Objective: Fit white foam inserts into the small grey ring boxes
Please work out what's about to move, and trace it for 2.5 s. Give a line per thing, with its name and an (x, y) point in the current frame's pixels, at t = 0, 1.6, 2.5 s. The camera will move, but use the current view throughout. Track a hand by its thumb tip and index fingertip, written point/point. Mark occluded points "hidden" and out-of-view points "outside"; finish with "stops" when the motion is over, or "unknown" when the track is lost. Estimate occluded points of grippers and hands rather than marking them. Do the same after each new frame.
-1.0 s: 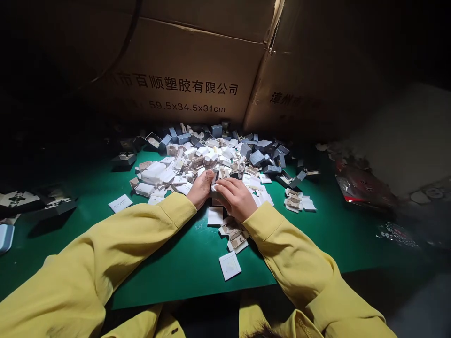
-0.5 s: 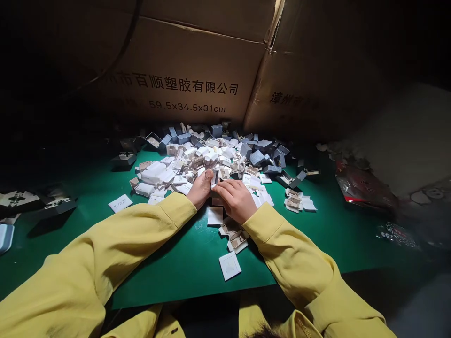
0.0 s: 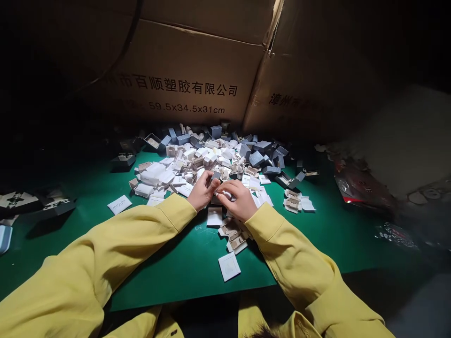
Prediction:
right hand: (221, 194)/(219, 195) (224, 195)/(213, 191) (232, 188)/(225, 190)

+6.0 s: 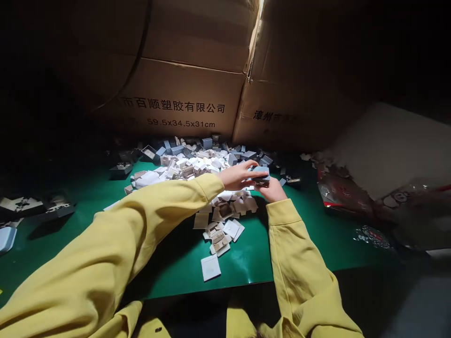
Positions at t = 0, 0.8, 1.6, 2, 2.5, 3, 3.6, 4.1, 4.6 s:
grey ring box: (261, 176) (268, 163) (258, 165) stops
grey ring box: (121, 170) (121, 170) (121, 170) (131, 168) (143, 165) (190, 162) (210, 179) (211, 180) (203, 176)
left hand: (254, 184)/(266, 175) (265, 172)/(279, 155) (228, 166)/(231, 157) (149, 167)/(142, 165) (148, 168)/(146, 159) (190, 172)/(196, 163) (208, 189)/(210, 179) (208, 180)/(214, 177) (199, 173)/(212, 178)
right hand: (253, 186)/(252, 182) (248, 189)/(247, 190) (247, 189)/(248, 193) (243, 189)/(243, 193) (238, 182)/(242, 188) (232, 183)/(234, 185) (221, 187)/(220, 181) (222, 189)/(216, 188) (226, 184)/(222, 184)

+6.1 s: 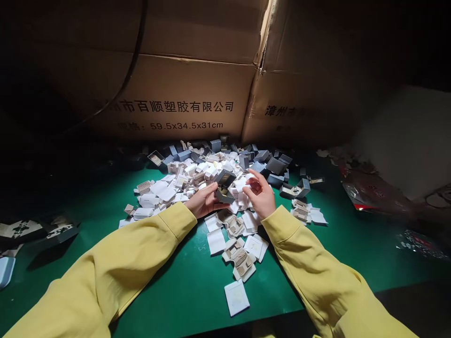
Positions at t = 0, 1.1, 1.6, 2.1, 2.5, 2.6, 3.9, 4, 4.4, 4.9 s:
grey ring box: (225, 187) (222, 185) (223, 185) (223, 187) (222, 188) (222, 188) (220, 183) (218, 182) (225, 187) (230, 197)
thin white hinge strip: hidden hidden hidden (251, 183) (245, 188) (240, 188) (233, 188) (236, 187) (245, 186) (237, 195)
left hand: (219, 184)/(227, 185) (215, 181)/(226, 183) (215, 181)/(227, 183) (216, 183)/(227, 184) (216, 183)/(228, 184) (216, 183)/(228, 184) (212, 180)/(224, 178) (210, 179)/(223, 177) (219, 184)/(228, 183) (227, 197)/(231, 189)
right hand: (244, 187)/(249, 170) (249, 184)/(248, 196) (245, 184)/(250, 196) (249, 185)/(256, 195) (244, 188)/(247, 200) (245, 188)/(249, 203) (234, 194)/(238, 188) (233, 196)/(238, 186) (246, 184)/(246, 184) (240, 195)/(237, 195)

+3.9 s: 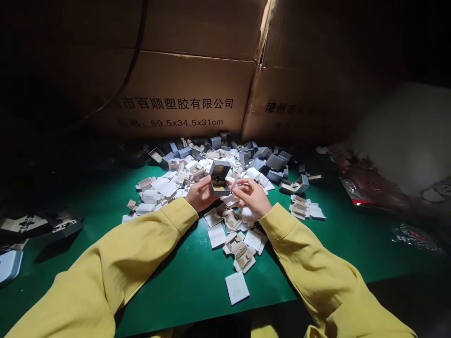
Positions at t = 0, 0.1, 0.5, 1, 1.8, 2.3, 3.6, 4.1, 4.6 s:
grey ring box: (220, 179) (218, 178) (225, 183) (230, 192) (232, 193) (232, 194) (232, 194) (224, 187) (225, 186)
thin white hinge strip: (233, 184) (236, 183) (245, 182) (236, 191) hidden hidden hidden hidden hidden
left hand: (212, 176)/(224, 174) (210, 175)/(223, 174) (219, 180)/(228, 179) (227, 192)/(230, 185) (228, 196)/(232, 187) (227, 193)/(234, 185) (228, 194)/(234, 189) (220, 183)/(228, 180) (220, 183)/(228, 181)
right hand: (234, 190)/(237, 184) (233, 191)/(238, 182) (246, 180)/(246, 180) (240, 190)/(237, 191) (233, 202)/(227, 204) (233, 196)/(231, 195) (233, 198)/(234, 195) (262, 185)/(267, 184) (258, 185)/(258, 176)

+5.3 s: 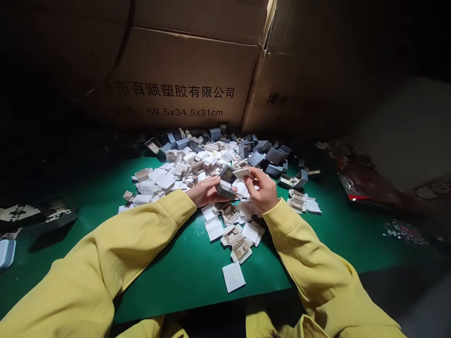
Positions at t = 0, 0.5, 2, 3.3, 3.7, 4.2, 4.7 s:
grey ring box: (226, 183) (229, 185) (229, 186) (232, 188) (229, 192) (215, 175) (221, 177)
flat white lid insert: (242, 174) (234, 178) (239, 176) (235, 182) (226, 175) (216, 167) (220, 169)
left hand: (222, 179)/(231, 180) (225, 184)/(232, 176) (226, 183)/(231, 187) (228, 183)/(235, 189) (226, 188)/(235, 188) (212, 175)/(223, 172) (217, 175)/(227, 175)
right hand: (247, 177)/(243, 173) (243, 180)/(237, 177) (247, 179)/(242, 173) (242, 181)/(237, 178) (240, 182)/(238, 177) (241, 183)/(241, 185) (243, 196)/(241, 183)

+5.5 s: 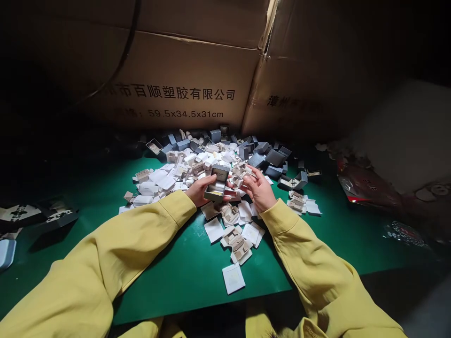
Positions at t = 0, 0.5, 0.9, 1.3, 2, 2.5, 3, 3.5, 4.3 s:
grey ring box: (216, 184) (215, 182) (216, 182) (217, 179) (221, 186) (221, 186) (224, 184) (227, 183) (226, 179)
white foam ring insert: (244, 176) (240, 176) (238, 178) (238, 183) (235, 179) (228, 184) (228, 182) (232, 182) (231, 185)
left hand: (219, 176)/(230, 177) (217, 173)/(229, 179) (217, 173)/(229, 177) (220, 172)/(224, 170) (230, 197)/(231, 181) (231, 197)/(230, 180) (231, 198)/(232, 178) (231, 197)/(232, 177) (228, 186)/(229, 176)
right hand: (244, 176)/(245, 167) (239, 182)/(241, 170) (236, 184)/(239, 175) (241, 180)/(244, 179) (235, 190)/(238, 178) (233, 194)/(230, 183) (233, 194)/(231, 185) (235, 193)/(235, 184) (234, 194)/(233, 191)

